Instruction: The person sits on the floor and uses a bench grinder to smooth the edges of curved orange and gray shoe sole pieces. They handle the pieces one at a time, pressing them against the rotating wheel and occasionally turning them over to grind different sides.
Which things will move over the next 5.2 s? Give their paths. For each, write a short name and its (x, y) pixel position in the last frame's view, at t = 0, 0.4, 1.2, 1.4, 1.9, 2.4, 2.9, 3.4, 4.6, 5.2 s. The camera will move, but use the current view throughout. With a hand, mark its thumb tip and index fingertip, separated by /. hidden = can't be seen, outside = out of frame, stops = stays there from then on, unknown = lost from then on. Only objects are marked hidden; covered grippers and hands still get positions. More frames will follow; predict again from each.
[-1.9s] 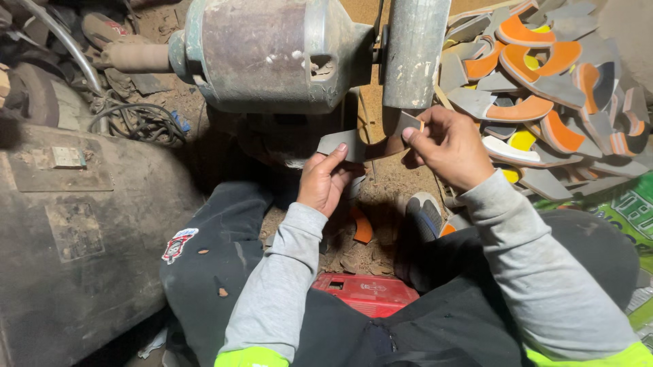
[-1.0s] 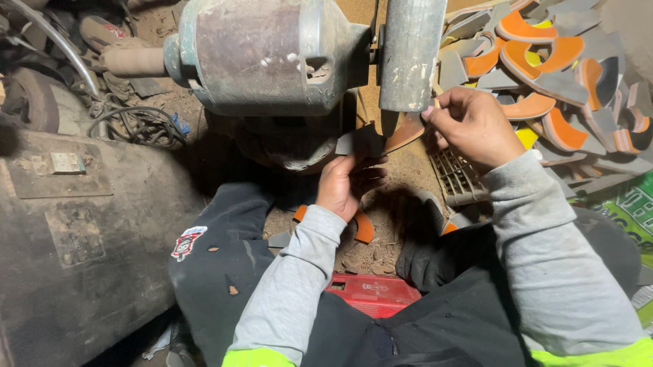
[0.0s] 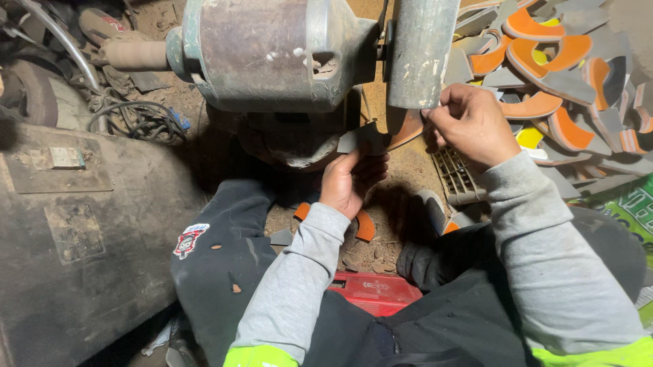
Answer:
curved orange and gray sole piece: (390, 140) (386, 66) (478, 66) (483, 67) (552, 35) (608, 14) (648, 5) (572, 18) (556, 35) (563, 52)
left hand: (347, 140)/(365, 141) (368, 63)/(374, 66) (460, 77)/(460, 67) (462, 81)/(464, 70) (529, 43)/(534, 44) (590, 19)/(593, 23) (624, 1)/(625, 3) (564, 13)/(562, 14) (544, 36)/(545, 39) (543, 71)/(538, 73)
right hand: (421, 100)/(423, 107) (414, 41)/(418, 50) (507, 68)/(511, 59) (517, 68)/(520, 58) (586, 14)/(586, 18) outside outside (585, 12)/(589, 13) (574, 26)/(574, 27) (574, 42)/(575, 43)

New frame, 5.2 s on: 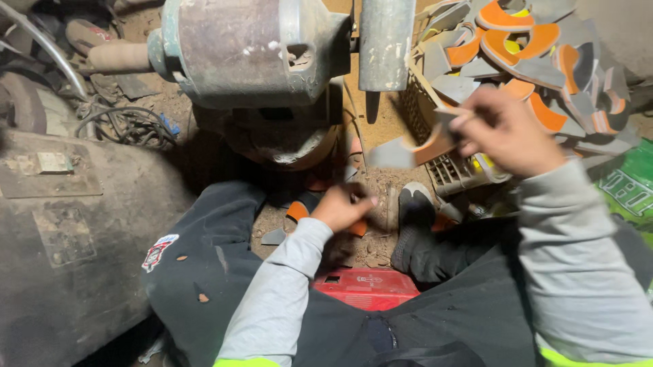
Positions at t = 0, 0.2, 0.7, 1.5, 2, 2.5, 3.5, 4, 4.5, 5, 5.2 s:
curved orange and gray sole piece: (418, 152) (559, 65) (602, 54) stops
curved orange and gray sole piece: (358, 226) (358, 226) (400, 221) outside outside outside outside outside outside outside outside
left hand: (377, 201)/(370, 197) (349, 211)/(343, 199) (390, 206)/(395, 180) outside outside outside outside outside outside outside outside
right hand: (452, 124)/(456, 124) (607, 41)/(613, 40) outside outside outside (647, 238)/(616, 237) outside outside/(635, 266) outside outside outside

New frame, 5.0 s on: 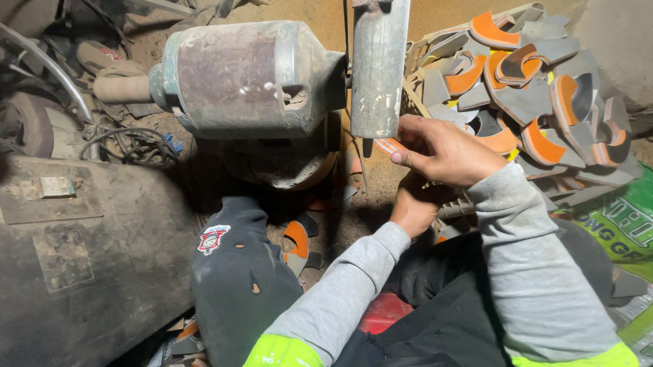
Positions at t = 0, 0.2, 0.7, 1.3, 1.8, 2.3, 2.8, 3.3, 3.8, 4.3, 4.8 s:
curved orange and gray sole piece: (406, 161) (406, 161) (406, 144) (387, 147) (371, 142) (364, 124) (371, 134) (399, 166) (469, 166) (485, 150) (444, 123)
left hand: (452, 185)/(448, 168) (453, 188)/(451, 173) (449, 185)/(450, 163) (401, 171)/(411, 169) (373, 156)/(386, 172) (360, 139)/(382, 144) (367, 150)/(381, 146) (413, 193)/(423, 201) (482, 219)/(454, 197) (504, 205)/(467, 182) (501, 171)/(483, 146)
right hand: (391, 157)/(389, 134) (387, 155)/(385, 134) (386, 126)/(389, 117) (375, 100)/(376, 97) (369, 88)/(371, 89) (363, 83)/(365, 80) (368, 93)/(370, 86) (394, 125)/(387, 113) (506, 163)/(461, 135) (518, 155)/(480, 125) (454, 116)/(434, 96)

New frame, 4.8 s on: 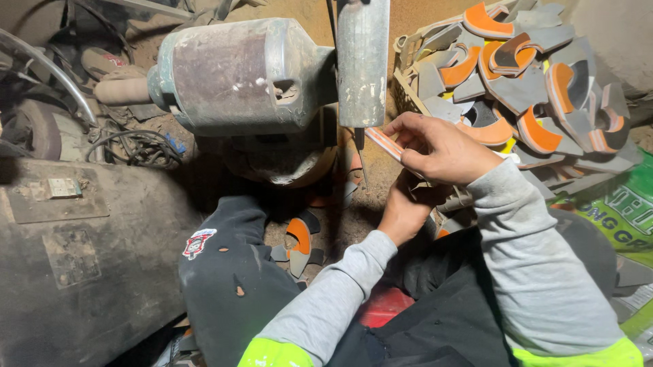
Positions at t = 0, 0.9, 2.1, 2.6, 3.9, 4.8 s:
curved orange and gray sole piece: (398, 155) (354, 141) (390, 188) (411, 176) (375, 140) (342, 129)
left hand: (445, 191)/(434, 170) (352, 159)/(364, 164) (428, 227)/(430, 216) (440, 216)/(452, 209) (397, 182)/(405, 157) (349, 155)/(354, 154)
right hand: (398, 155)/(386, 137) (354, 123)/(354, 104) (393, 181)/(384, 159) (398, 166)/(404, 160) (361, 126)/(370, 113) (336, 96)/(343, 65)

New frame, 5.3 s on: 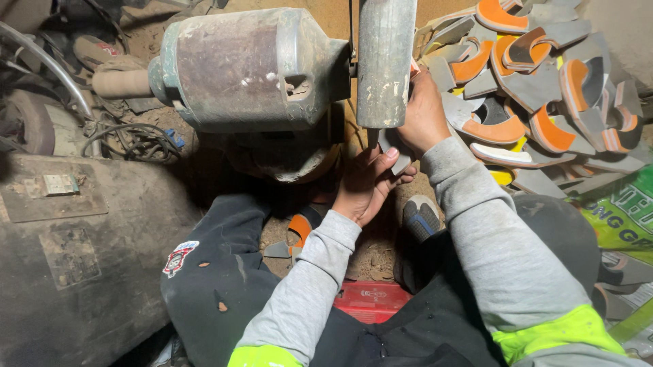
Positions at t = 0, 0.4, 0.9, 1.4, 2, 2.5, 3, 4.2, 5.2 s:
curved orange and gray sole piece: (389, 136) (386, 155) (423, 194) (423, 182) (397, 145) (388, 145) (389, 164) (400, 207) (372, 152)
left hand: (391, 152)/(399, 154) (399, 185)/(403, 181) (457, 237)/(453, 224) (450, 221)/(452, 215) (471, 163)/(477, 156) (457, 173)/(463, 163) (410, 200)/(415, 195) (459, 241)/(464, 236) (394, 174)/(402, 172)
right hand: (377, 94)/(389, 65) (383, 116)/(385, 92) (427, 178)/(429, 180) (427, 162)/(423, 161) (415, 155)/(410, 130) (393, 143)/(404, 123) (381, 130)/(399, 120) (390, 190)/(399, 171) (368, 109)/(382, 107)

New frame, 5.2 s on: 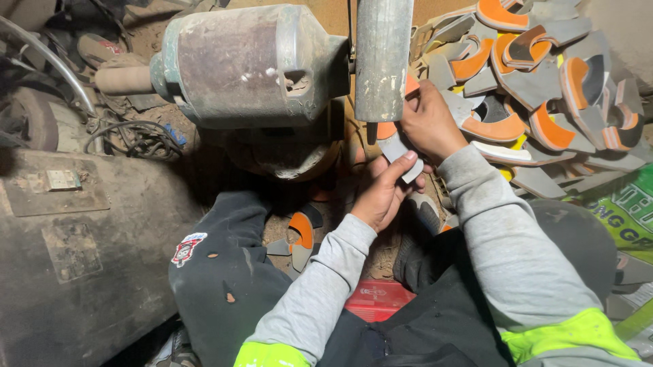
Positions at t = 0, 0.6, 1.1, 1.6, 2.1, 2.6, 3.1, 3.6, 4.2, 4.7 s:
curved orange and gray sole piece: (388, 134) (392, 138) (423, 185) (418, 171) (417, 168) (391, 143) (388, 147) (384, 167) (375, 145) (376, 159)
left hand: (410, 155)/(418, 154) (414, 161)/(421, 166) (429, 229)/(422, 220) (431, 213)/(431, 201) (438, 204)/(439, 193) (442, 199)/(451, 173) (428, 196)/(438, 173) (403, 196)/(410, 181) (378, 170)/(386, 162) (391, 189)/(400, 182)
right hand: (386, 89)/(398, 88) (385, 93)/(406, 84) (443, 180)/(428, 170) (439, 155)/(429, 147) (419, 155)/(420, 138) (391, 152)/(396, 133) (387, 146)/(396, 131) (382, 137)/(384, 113) (376, 101)/(398, 99) (376, 119)/(393, 112)

